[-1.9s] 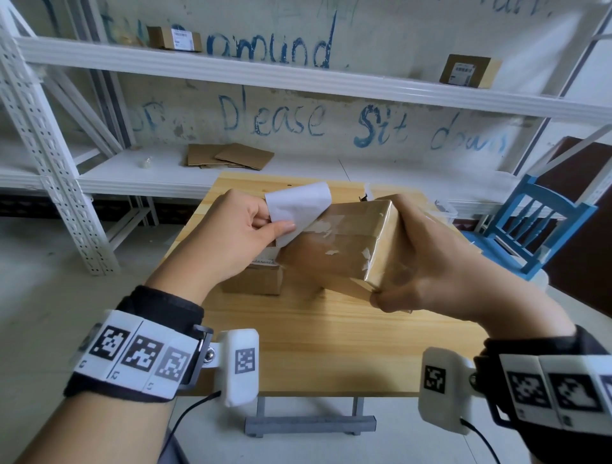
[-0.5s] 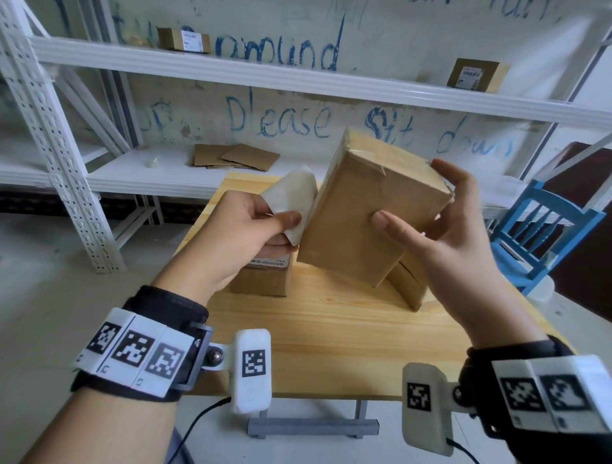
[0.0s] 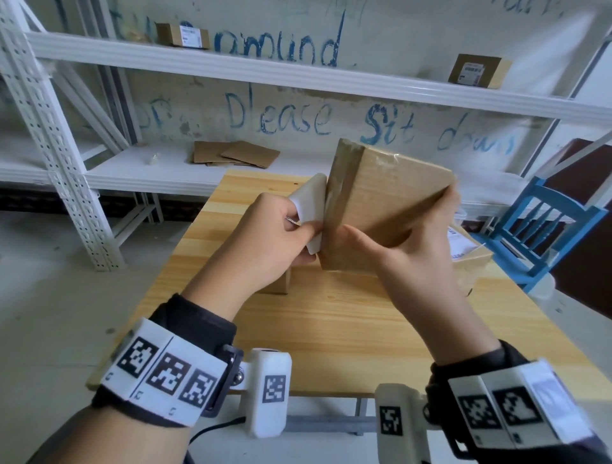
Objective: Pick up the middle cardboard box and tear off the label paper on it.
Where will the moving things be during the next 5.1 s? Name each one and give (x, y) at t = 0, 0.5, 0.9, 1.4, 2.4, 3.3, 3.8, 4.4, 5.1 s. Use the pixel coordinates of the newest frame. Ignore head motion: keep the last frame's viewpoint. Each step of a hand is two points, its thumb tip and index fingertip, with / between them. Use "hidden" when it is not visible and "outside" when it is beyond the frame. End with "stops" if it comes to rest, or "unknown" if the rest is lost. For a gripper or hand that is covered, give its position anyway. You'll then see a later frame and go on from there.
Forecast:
taped cardboard box with paper residue: (382, 206) (403, 202) (406, 202) (398, 211) (402, 208) (385, 218) (384, 222) (375, 225) (377, 226)
curled white label paper: (311, 206) (326, 203) (333, 206) (330, 214) (341, 206) (332, 220) (331, 231) (326, 234) (319, 232)
left hand: (319, 223)/(318, 233) (343, 235)/(336, 230) (356, 254)/(345, 233) (335, 254)/(333, 251) (351, 239)/(337, 242) (334, 251)/(330, 246) (332, 256)/(335, 249) (323, 248)/(323, 243) (304, 252)/(323, 251)
right hand: (342, 227)/(431, 176) (357, 221)/(485, 161) (366, 218)/(483, 160) (362, 227)/(464, 155) (378, 209)/(437, 180) (372, 222)/(410, 186) (370, 228)/(404, 195) (377, 227)/(390, 198) (382, 226)/(391, 198)

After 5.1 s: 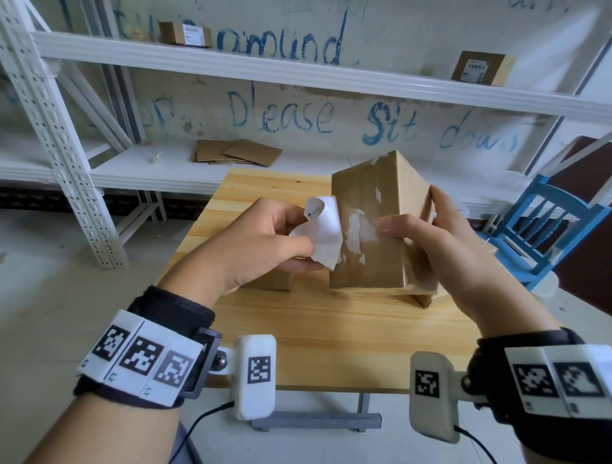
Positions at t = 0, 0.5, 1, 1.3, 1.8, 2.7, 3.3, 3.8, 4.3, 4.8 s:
taped cardboard box with paper residue: (381, 223) (382, 222) (381, 221) (380, 221) (382, 222) (356, 272) (351, 272) stops
curled white label paper: (322, 230) (319, 227) (315, 226) (312, 226) (305, 206) (308, 214) (307, 193) (333, 181) (350, 190) (357, 188)
left hand: (308, 249)/(326, 248) (305, 247)/(325, 254) (300, 242)/(295, 247) (298, 239)/(295, 246) (286, 234)/(320, 204) (302, 232)/(311, 227) (299, 217)/(306, 218) (325, 208)/(344, 177) (339, 212)/(360, 195) (346, 213)/(360, 195)
right hand: (385, 223)/(394, 196) (389, 221)/(396, 194) (390, 222)/(395, 191) (392, 224)/(393, 190) (390, 224)/(393, 194) (370, 233)/(355, 264) (370, 222)/(366, 250) (386, 207)/(371, 205) (390, 196)/(389, 198) (392, 198)/(393, 205)

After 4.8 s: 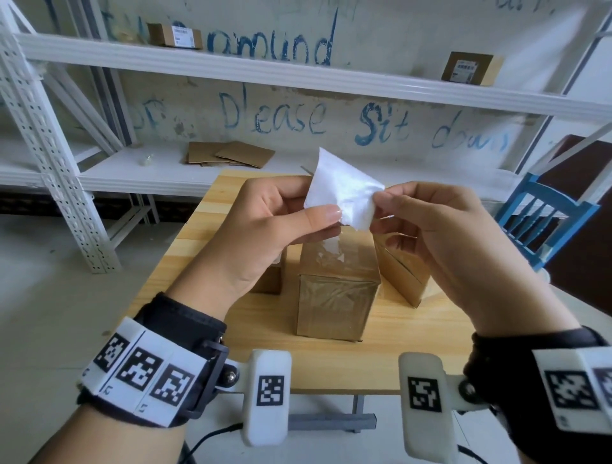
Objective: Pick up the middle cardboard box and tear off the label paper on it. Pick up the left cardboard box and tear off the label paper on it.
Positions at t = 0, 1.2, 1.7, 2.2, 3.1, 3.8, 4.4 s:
curled white label paper: (342, 189) (420, 175) (449, 172) (434, 165) hidden hidden hidden
left hand: (331, 215)/(345, 196) (304, 207)/(323, 197) (282, 187)/(297, 177) (288, 201)/(311, 190) (282, 203)/(304, 182) (287, 209)/(305, 191) (275, 225)/(291, 204)
right hand: (377, 199)/(378, 206) (454, 173)/(450, 183) (481, 151)/(482, 169) (460, 156)/(458, 164) (456, 162)/(448, 166) (409, 185)/(411, 193) (303, 280)/(326, 192)

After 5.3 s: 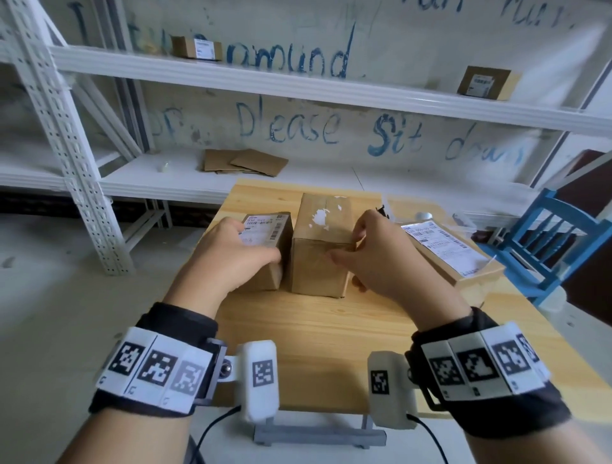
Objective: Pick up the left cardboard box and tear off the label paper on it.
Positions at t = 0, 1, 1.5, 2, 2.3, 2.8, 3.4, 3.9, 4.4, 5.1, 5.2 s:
taped cardboard box with paper residue: (321, 244) (309, 218) (312, 204) (325, 202) stops
small flat cardboard box: (263, 247) (241, 210) (233, 209) (279, 208) (327, 212) (377, 213) (379, 223) (405, 231) (411, 238) (421, 242) (420, 241)
printed barcode shipping label: (262, 230) (226, 193) (215, 193) (260, 196) (311, 199) (364, 201) (362, 211) (395, 221) (399, 240) (429, 234) (430, 233)
left hand: (281, 251)/(252, 228) (260, 208)/(223, 198) (251, 206)/(212, 198) (296, 208)/(260, 197) (338, 214)/(307, 204) (376, 229)/(350, 202) (347, 245)/(351, 247) (363, 249)/(365, 239) (367, 256)/(371, 269) (396, 265)/(396, 260) (395, 269)/(395, 257)
right hand: (332, 252)/(352, 241) (322, 246)/(310, 236) (307, 245)/(309, 230) (308, 232)/(297, 246) (343, 224)/(314, 242) (390, 228)/(354, 234) (373, 229)/(356, 230) (393, 243)/(375, 234) (397, 243)/(387, 231) (409, 245)/(383, 240) (410, 246)/(381, 240)

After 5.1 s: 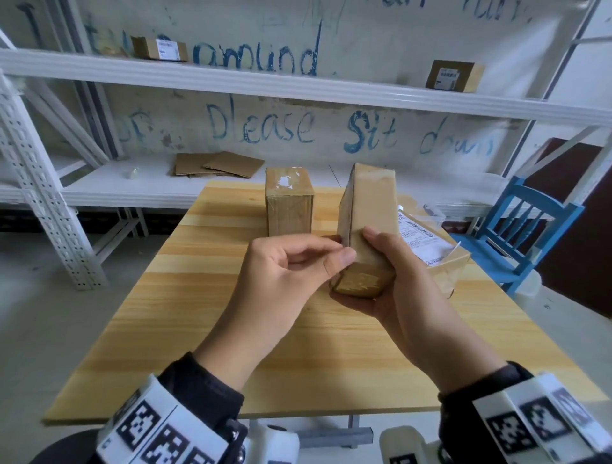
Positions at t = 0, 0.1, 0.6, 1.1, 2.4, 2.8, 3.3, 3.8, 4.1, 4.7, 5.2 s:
small flat cardboard box: (367, 230) (365, 229) (366, 236) (362, 231) (351, 233) (337, 223) (351, 235) (357, 239) (354, 242) (356, 231) (358, 220)
printed barcode shipping label: (345, 215) (343, 214) (344, 222) (343, 218) (329, 219) (313, 209) (329, 221) (333, 227) (331, 229) (333, 220) (333, 210)
left hand: (350, 257)/(351, 252) (348, 261)/(348, 249) (339, 260)/(343, 263) (335, 244)/(344, 252) (327, 262)/(326, 263) (312, 258)/(308, 255) (329, 263)/(328, 244) (335, 268)/(332, 268) (334, 268)/(336, 263) (332, 261)/(331, 259) (332, 253)/(330, 250)
right hand: (366, 236)/(344, 233) (368, 237)/(342, 233) (368, 244)/(341, 241) (361, 234)/(339, 237) (356, 231)/(331, 244) (342, 218)/(313, 236) (355, 231)/(327, 247) (362, 240)/(332, 247) (359, 241)/(334, 256) (362, 230)/(330, 238) (362, 223)/(331, 229)

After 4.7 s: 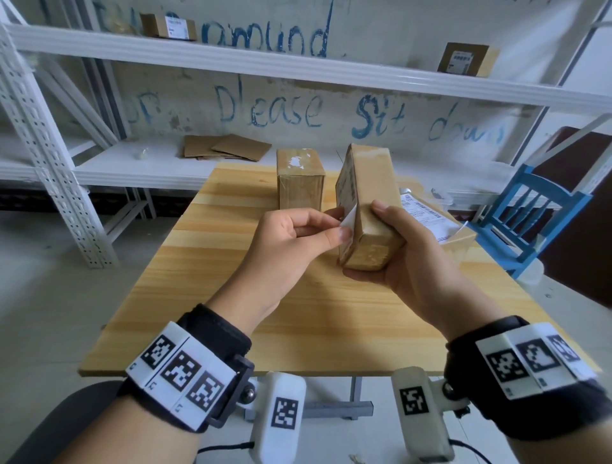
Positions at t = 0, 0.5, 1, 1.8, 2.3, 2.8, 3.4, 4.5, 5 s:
small flat cardboard box: (368, 207) (370, 195) (361, 187) (375, 208) (377, 202) (377, 199) (376, 199) (372, 201) (371, 203)
printed barcode shipping label: (346, 194) (347, 185) (338, 178) (353, 198) (355, 192) (354, 189) (353, 188) (349, 194) (347, 195)
left hand: (345, 234)/(343, 232) (344, 226)/(342, 224) (337, 221)/(335, 215) (351, 242)/(356, 237) (368, 244)/(353, 199) (357, 238)/(354, 206) (355, 234)/(352, 234) (360, 228)/(351, 241) (362, 229)/(350, 242)
right hand: (374, 205)/(342, 213) (374, 198)/(343, 204) (364, 191)/(340, 193) (381, 215)/(358, 215) (385, 211)/(357, 212) (388, 207)/(356, 213) (385, 207)/(354, 209) (378, 207)/(355, 206) (376, 209)/(352, 210)

